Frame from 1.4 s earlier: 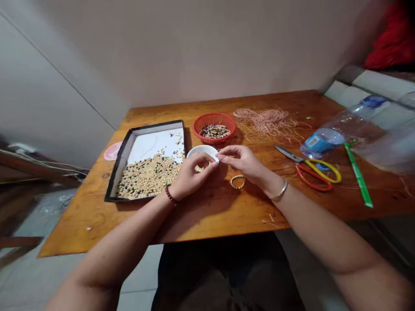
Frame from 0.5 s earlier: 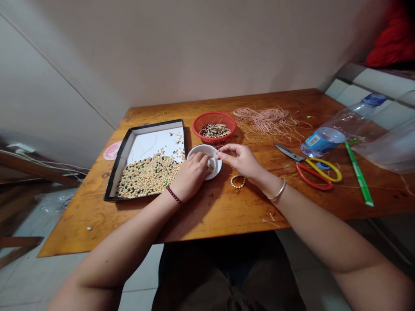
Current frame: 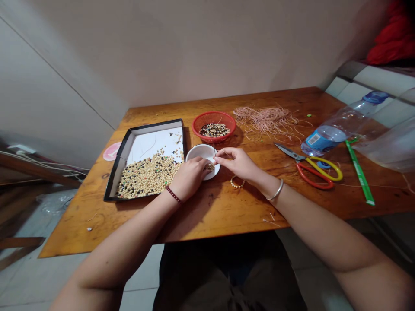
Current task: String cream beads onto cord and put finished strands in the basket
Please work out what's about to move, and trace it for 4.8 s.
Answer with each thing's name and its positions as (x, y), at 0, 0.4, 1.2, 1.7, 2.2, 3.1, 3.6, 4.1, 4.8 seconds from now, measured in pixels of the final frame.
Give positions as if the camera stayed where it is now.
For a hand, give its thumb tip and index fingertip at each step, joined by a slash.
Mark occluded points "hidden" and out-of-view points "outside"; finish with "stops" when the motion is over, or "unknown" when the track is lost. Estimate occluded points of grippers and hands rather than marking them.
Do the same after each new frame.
left hand: (210, 169)/(209, 167) (211, 169)/(209, 171) (207, 160)/(206, 160) (208, 156)/(207, 159) (209, 157)/(207, 159) (205, 150)/(204, 151) (206, 150)/(205, 152) (206, 151)/(205, 152) (204, 148)/(204, 147)
right hand: (213, 160)/(213, 160) (213, 161)/(213, 161) (227, 156)/(231, 163) (226, 160)/(231, 166) (226, 161)/(230, 166) (224, 155)/(227, 161) (222, 159)/(225, 164) stops

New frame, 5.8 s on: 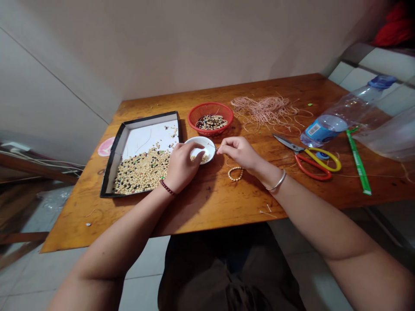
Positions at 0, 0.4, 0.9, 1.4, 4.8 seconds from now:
left hand: (204, 152)/(204, 148) (248, 304)/outside (212, 222)/(218, 215) (228, 251)/(232, 254) unknown
right hand: (218, 150)/(223, 155) (222, 143)/(226, 148) (218, 147)/(222, 152) (219, 146)/(220, 152) (223, 140)/(223, 145)

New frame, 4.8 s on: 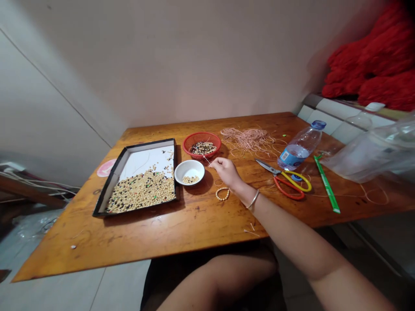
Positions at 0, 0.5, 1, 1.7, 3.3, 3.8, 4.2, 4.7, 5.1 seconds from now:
right hand: (210, 164)/(210, 169) (209, 166)/(210, 170) (208, 170)/(211, 172) (209, 171)/(211, 175) (223, 163)/(219, 167) (227, 160)/(221, 165) unknown

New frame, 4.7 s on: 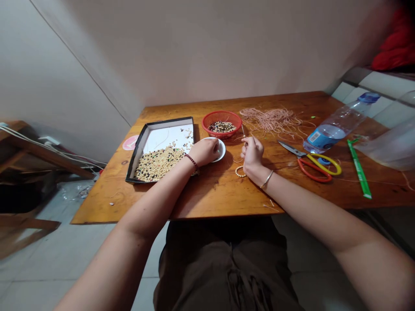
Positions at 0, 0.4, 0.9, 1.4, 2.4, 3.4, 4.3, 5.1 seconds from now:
pink cord strung with cream beads: (240, 168) (240, 165) (231, 150) (228, 151) stops
left hand: (218, 152)/(217, 150) (215, 149)/(216, 146) (213, 142)/(210, 141) (213, 144)/(213, 142) (214, 145)/(215, 144) (214, 146)/(217, 144) stops
right hand: (245, 139)/(246, 142) (244, 136)/(245, 141) (227, 152)/(230, 156) (227, 154)/(229, 156) (228, 154)/(229, 158) (228, 154)/(230, 157) stops

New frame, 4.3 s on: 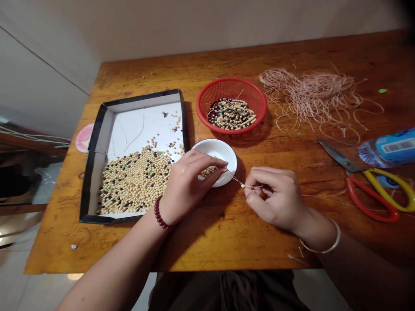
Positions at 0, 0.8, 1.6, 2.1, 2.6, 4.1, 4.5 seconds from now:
pink cord strung with cream beads: (250, 187) (250, 187) (245, 179) (242, 179) (245, 175) (258, 208) (260, 211)
left hand: (223, 171)/(226, 165) (219, 172)/(226, 168) (218, 168)/(221, 164) (216, 168)/(221, 162) (217, 168)/(223, 162) (214, 169)/(213, 165) (216, 166)/(215, 159)
right hand: (250, 189)/(254, 199) (250, 191)/(254, 200) (248, 186)/(250, 192) (247, 186)/(247, 190) (249, 183)/(250, 188) (251, 179)/(253, 186) (253, 182)/(256, 190)

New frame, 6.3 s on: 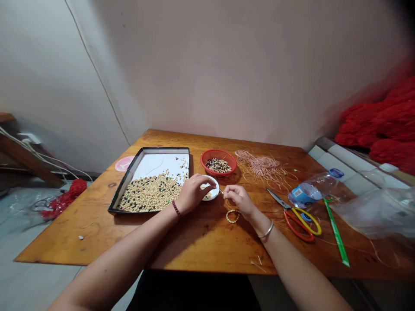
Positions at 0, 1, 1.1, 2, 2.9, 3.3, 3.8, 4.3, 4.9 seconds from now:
left hand: (215, 187)/(215, 187) (183, 182)/(184, 182) (183, 185)/(185, 186) (184, 192)/(184, 196) (196, 182)/(197, 183) (207, 191)/(207, 193) (206, 199)/(208, 192) (206, 199)/(211, 193) (208, 198)/(207, 198)
right hand: (224, 195)/(226, 199) (220, 188)/(219, 190) (220, 188)/(219, 191) (217, 190)/(218, 192) (217, 192)/(218, 192) (217, 191)/(219, 191) (218, 191)/(219, 191) (219, 188)/(220, 188) (224, 184)/(226, 186)

